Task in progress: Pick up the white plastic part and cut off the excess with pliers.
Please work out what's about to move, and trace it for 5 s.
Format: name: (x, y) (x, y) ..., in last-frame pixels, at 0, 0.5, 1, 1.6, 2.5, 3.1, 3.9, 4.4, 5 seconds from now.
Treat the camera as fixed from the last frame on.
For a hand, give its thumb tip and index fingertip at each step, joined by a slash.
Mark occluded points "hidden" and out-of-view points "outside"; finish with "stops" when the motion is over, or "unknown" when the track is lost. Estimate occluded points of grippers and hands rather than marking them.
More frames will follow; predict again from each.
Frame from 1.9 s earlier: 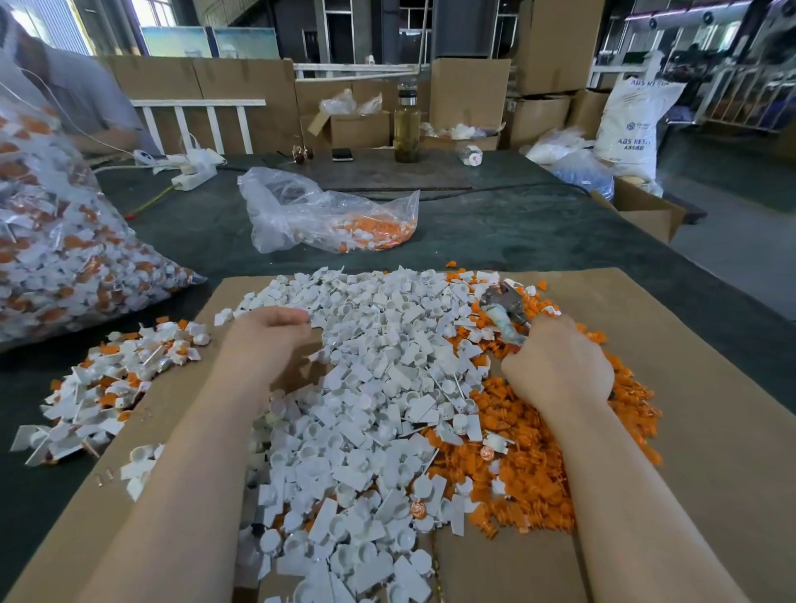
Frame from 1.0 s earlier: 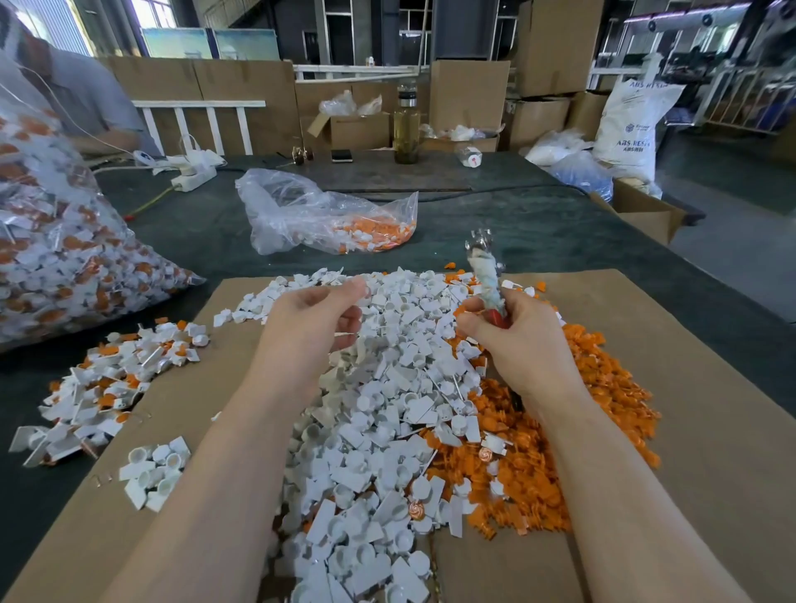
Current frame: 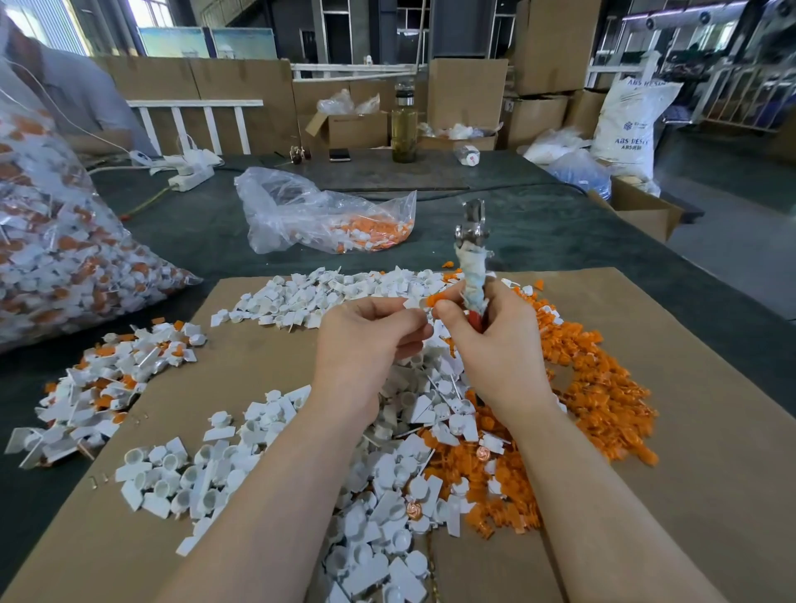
metal pliers with taped handle: (473, 264) (471, 264) (471, 263) (454, 270) (464, 262) (437, 312) (429, 310) (510, 295) (494, 326)
white plastic part: (413, 307) (421, 299) (423, 297) (404, 296) (416, 298) (381, 284) (341, 286) hidden hidden
small orange plastic piece: (433, 300) (436, 296) (435, 295) (418, 295) (429, 298) (396, 283) (352, 281) hidden hidden
left hand: (423, 314)/(412, 306) (428, 308)/(423, 304) (434, 305)/(428, 302) (414, 294)/(408, 297) (421, 299)/(415, 301) (390, 288)/(388, 288) (351, 290)/(349, 286) unknown
right hand: (437, 299)/(443, 297) (437, 295)/(446, 296) (435, 296)/(445, 291) (432, 317)/(429, 306) (432, 299)/(435, 308) (427, 365)/(424, 354) (423, 350)/(429, 348) (507, 325)/(512, 340) (505, 354)/(521, 345)

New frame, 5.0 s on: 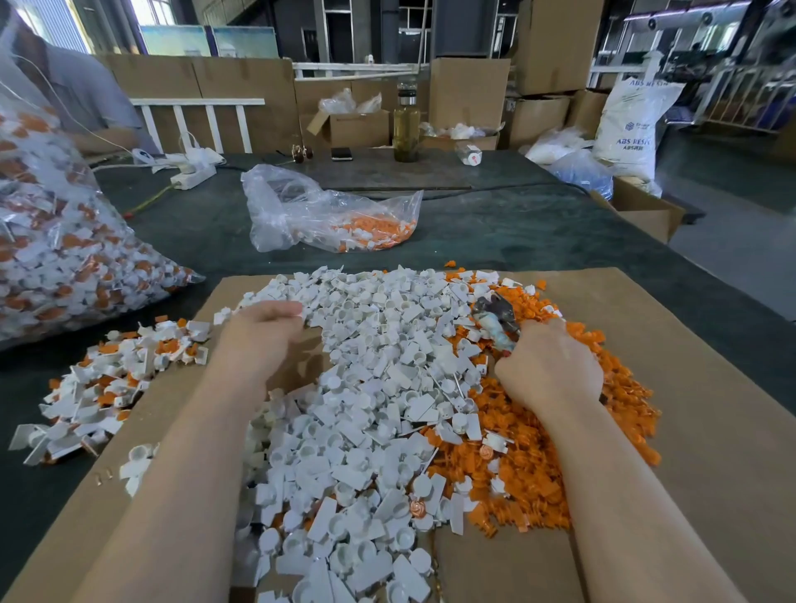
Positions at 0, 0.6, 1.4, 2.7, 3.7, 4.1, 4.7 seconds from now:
metal pliers with taped handle: (496, 326) (488, 326) (492, 290) (470, 264) (466, 266) stops
white plastic part: hidden hidden (366, 313) (418, 301) (436, 304) (424, 299) (407, 294)
small orange plastic piece: hidden hidden hidden (435, 302) (443, 305) (438, 301) (418, 294)
left hand: (297, 316)/(300, 302) (328, 353)/(327, 339) (370, 326)/(373, 312) (422, 303)/(414, 301) (433, 307)/(441, 300) (426, 300)/(428, 297) (413, 293)/(408, 293)
right hand: (507, 354)/(523, 345) (488, 349)/(514, 346) (474, 316)/(484, 313) (436, 302)/(451, 285) (437, 306)/(455, 288) (434, 300)/(449, 280) (439, 304)/(441, 292)

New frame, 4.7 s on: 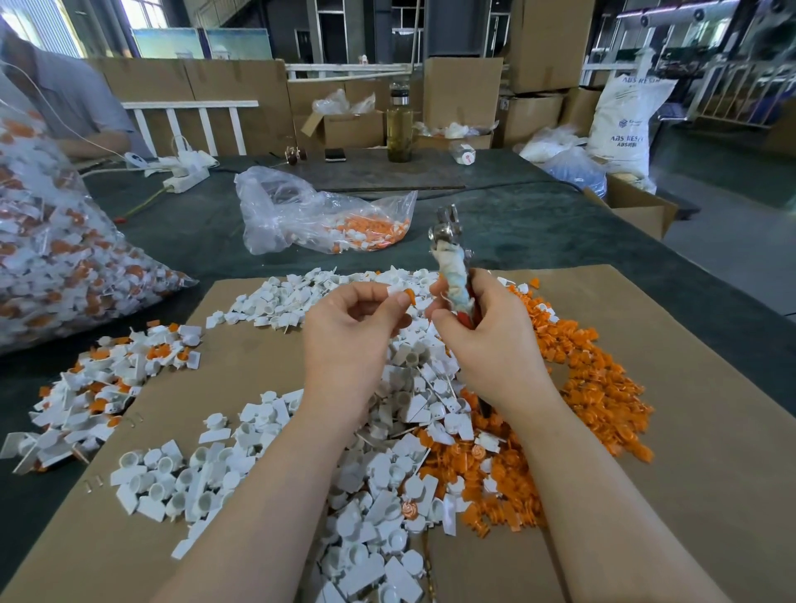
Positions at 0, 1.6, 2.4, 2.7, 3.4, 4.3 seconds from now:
metal pliers with taped handle: (453, 267) (410, 315) (508, 294) (486, 317) (473, 324) (481, 306)
white plastic part: (398, 295) (362, 277) hidden hidden hidden hidden
small orange plastic piece: (409, 295) (376, 278) hidden hidden hidden hidden
left hand: (404, 294)/(398, 294) (374, 281)/(374, 284) unknown
right hand: (430, 305)/(432, 292) (414, 361)/(401, 355) (506, 323)/(513, 334) (497, 348)/(505, 352) (485, 349)/(499, 349) (485, 329)/(499, 337)

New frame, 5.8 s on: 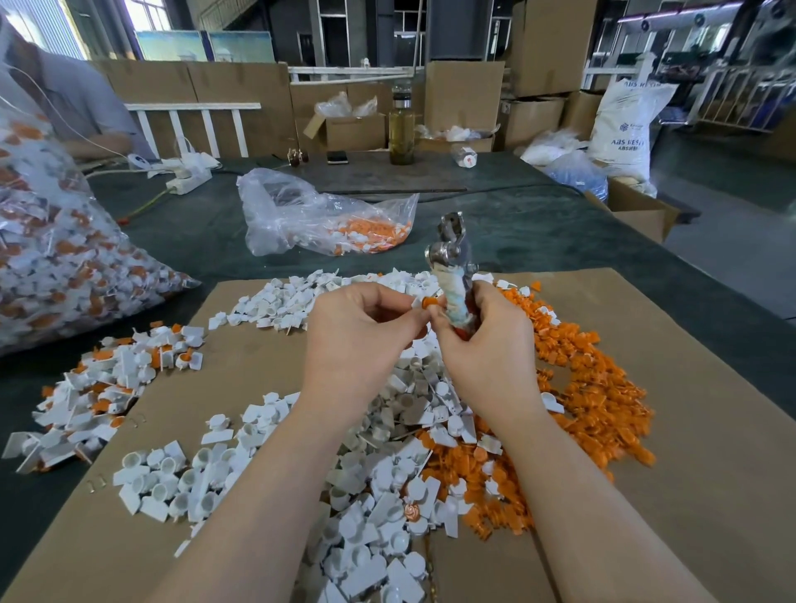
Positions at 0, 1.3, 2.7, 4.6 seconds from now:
metal pliers with taped handle: (453, 276) (449, 277) (429, 317) (502, 323)
white plastic part: (418, 305) (400, 304) (377, 287) hidden
small orange plastic piece: (430, 302) (412, 305) (391, 287) hidden
left hand: (428, 311)/(426, 313) (409, 304)/(401, 308) (383, 292)/(383, 291) (270, 308)/(271, 298)
right hand: (429, 305)/(442, 306) (423, 308)/(429, 315) (414, 363)/(413, 356) (516, 355)/(529, 350)

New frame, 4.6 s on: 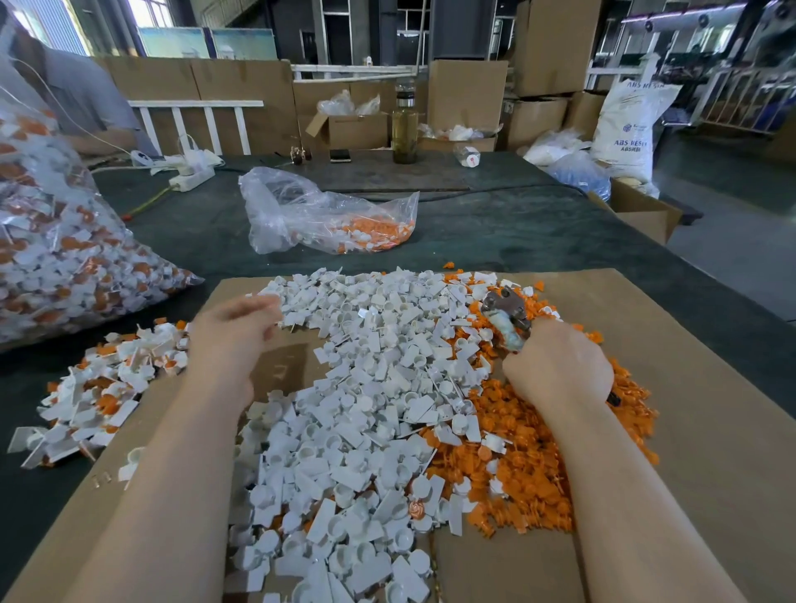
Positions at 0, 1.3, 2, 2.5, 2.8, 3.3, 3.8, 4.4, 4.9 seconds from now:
metal pliers with taped handle: (506, 322) (503, 300) (454, 289) (462, 274) (461, 272) (462, 271) (457, 271) (436, 307) (426, 316)
white plastic part: hidden (333, 317) (393, 300) (414, 304) (420, 305) (427, 305) (414, 302) (381, 283) (376, 278)
small orange plastic piece: hidden hidden (437, 316) (428, 309) (432, 309) (436, 308) (425, 307) (396, 284) (391, 278)
left hand: (275, 306)/(276, 295) (336, 317)/(340, 311) (398, 295)/(399, 296) (419, 305)/(419, 305) (423, 305)/(429, 306) (429, 311)/(436, 307) (426, 301)/(421, 301) (391, 287)/(387, 283) (388, 284)/(384, 280)
right hand: (520, 355)/(534, 350) (488, 321)/(511, 334) (441, 317)/(444, 312) (429, 308)/(451, 287) (430, 309)/(451, 285) (431, 307)/(448, 285) (441, 317)/(439, 295) (422, 352)/(426, 343) (425, 361)/(415, 355)

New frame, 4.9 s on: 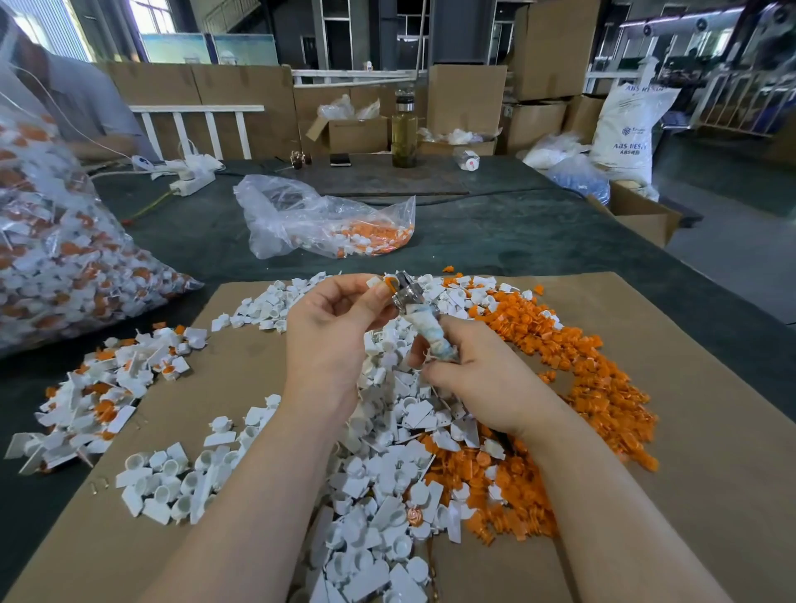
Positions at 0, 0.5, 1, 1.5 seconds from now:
metal pliers with taped handle: (424, 321) (427, 316) (475, 309) (482, 334)
white plastic part: (374, 283) (337, 288) hidden hidden
small orange plastic piece: (389, 283) (348, 283) hidden hidden
left hand: (386, 290)/(381, 285) (350, 292)/(350, 290) (173, 344)/(192, 331) (155, 337)/(156, 318)
right hand: (423, 366)/(413, 360) (424, 351)/(434, 351) (476, 336)/(491, 343) (476, 352)/(508, 336)

